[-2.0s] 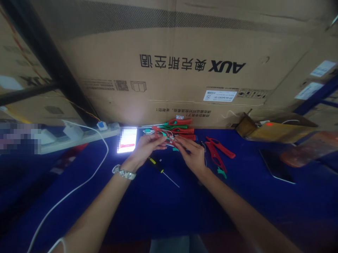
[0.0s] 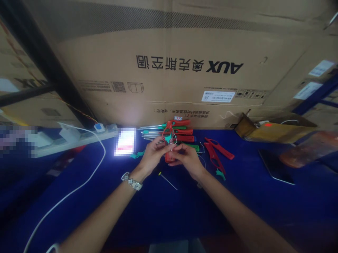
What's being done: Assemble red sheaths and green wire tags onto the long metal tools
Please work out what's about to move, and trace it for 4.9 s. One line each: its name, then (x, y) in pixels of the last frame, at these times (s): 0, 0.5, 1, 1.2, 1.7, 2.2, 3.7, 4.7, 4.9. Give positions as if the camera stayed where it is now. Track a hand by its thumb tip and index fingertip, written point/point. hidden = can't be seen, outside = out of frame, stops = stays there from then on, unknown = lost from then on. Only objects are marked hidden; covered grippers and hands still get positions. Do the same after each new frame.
red long-neck lighter with metal tube and green trigger: (170, 143) (174, 143) (176, 144) (177, 143) (178, 144) stops
left hand: (175, 146)/(172, 140) (173, 145)/(176, 143) (174, 149)/(177, 149) (172, 148)/(173, 151) (174, 150)/(175, 153) (175, 143)/(172, 153) (179, 151)/(172, 151) (179, 147)/(181, 142) (178, 146)/(184, 142)
right hand: (169, 153)/(174, 152) (190, 132)/(179, 142) (188, 130)/(188, 133) (190, 131)/(191, 132) (187, 128)/(189, 131) (186, 130)/(188, 132) (184, 127)/(185, 132) (183, 130)/(183, 132) (183, 130)/(184, 132)

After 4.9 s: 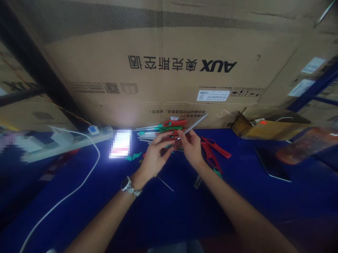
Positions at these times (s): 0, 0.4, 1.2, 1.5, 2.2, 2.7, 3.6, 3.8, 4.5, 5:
left hand: (173, 147)/(179, 143) (166, 152)/(165, 152) (169, 148)/(171, 142) (170, 146)/(172, 142) (169, 146)/(169, 143) (169, 145)/(171, 146) (166, 147)/(170, 145) (166, 146)/(171, 146) (167, 146)/(171, 146) (168, 141)/(169, 140)
right hand: (177, 131)/(179, 133) (180, 130)/(182, 133) (176, 133)/(179, 135) (175, 134)/(178, 135) (176, 133)/(179, 135) (173, 135)/(177, 136) stops

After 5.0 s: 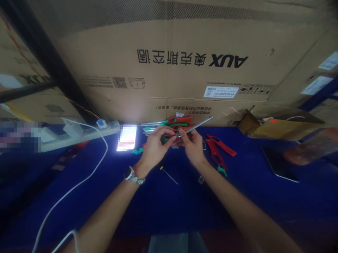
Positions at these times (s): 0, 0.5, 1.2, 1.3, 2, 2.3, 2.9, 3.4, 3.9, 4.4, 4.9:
red long-neck lighter with metal tube and green trigger: (176, 138) (176, 138) (174, 141) (175, 140) (173, 143) (174, 142) (170, 139) (169, 140) (167, 140) (168, 142) (168, 143)
left hand: (174, 136)/(175, 135) (168, 144)/(167, 145) (172, 149)/(170, 138) (172, 147)/(169, 137) (171, 143)/(170, 146) (174, 144)/(171, 144) (170, 136)/(165, 139) (169, 135)/(165, 138) (167, 133)/(163, 137) (169, 134)/(164, 138) (170, 135)/(167, 140)
right hand: (179, 129)/(181, 131) (183, 128)/(186, 131) (181, 130)/(184, 132) (181, 130)/(184, 132) (180, 131)/(184, 132) (181, 128)/(183, 129) (183, 114)/(182, 125) (190, 117)/(185, 127) (180, 129)/(181, 146) (177, 139)/(174, 137) (174, 142)/(173, 139)

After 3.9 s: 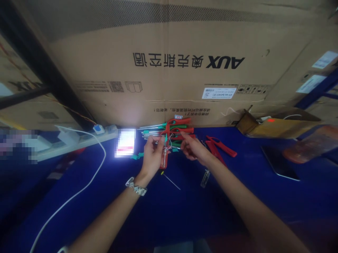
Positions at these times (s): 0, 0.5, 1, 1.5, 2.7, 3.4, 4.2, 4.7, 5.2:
red long-neck lighter with metal tube and green trigger: (166, 144) (167, 146) (168, 147) (171, 147) (172, 145) (171, 145) (173, 143) stops
left hand: (167, 137)/(162, 141) (168, 138)/(163, 142) (169, 139)/(166, 144) (173, 145)/(173, 142) (173, 151)/(175, 137) (173, 144)/(172, 135) (173, 145)/(173, 138) (176, 145)/(173, 141) (176, 145)/(174, 140)
right hand: (179, 132)/(181, 149) (177, 142)/(174, 140) (174, 145)/(172, 142) (174, 139)/(181, 127) (176, 141)/(175, 141) (175, 138)/(176, 136) (176, 138)/(174, 138) (175, 137)/(182, 130) (177, 136)/(178, 132)

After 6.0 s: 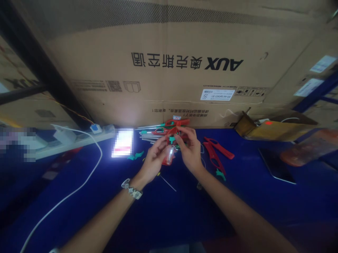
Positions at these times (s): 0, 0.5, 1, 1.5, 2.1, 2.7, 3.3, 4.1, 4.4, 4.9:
left hand: (173, 146)/(172, 135) (173, 147)/(174, 133) (170, 138)/(169, 142) (168, 138)/(168, 142) (166, 141)/(165, 146) (166, 143)/(164, 149) (165, 149)/(161, 152) (164, 145)/(164, 144) (166, 146)/(165, 146) (164, 145)/(161, 140)
right hand: (176, 135)/(177, 126) (175, 137)/(174, 132) (170, 138)/(170, 136) (173, 146)/(171, 133) (177, 137)/(175, 140) (176, 138)/(173, 138) (178, 142)/(169, 128) (175, 133)/(180, 133) (174, 137)/(175, 140) (174, 136)/(178, 139)

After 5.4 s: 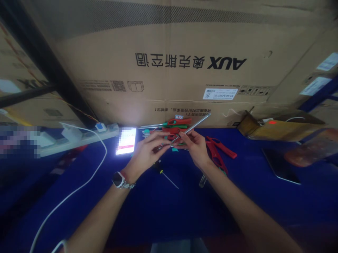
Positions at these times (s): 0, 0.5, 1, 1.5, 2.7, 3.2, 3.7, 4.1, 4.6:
left hand: (169, 146)/(171, 144) (167, 147)/(176, 144) (171, 148)/(170, 135) (174, 149)/(169, 144) (175, 147)/(171, 144) (171, 148)/(172, 145) (172, 148)/(173, 149) stops
right hand: (179, 133)/(182, 136) (180, 133)/(182, 135) (177, 135)/(180, 138) (175, 138)/(179, 138) (171, 142)/(173, 139) (177, 136)/(181, 136) stops

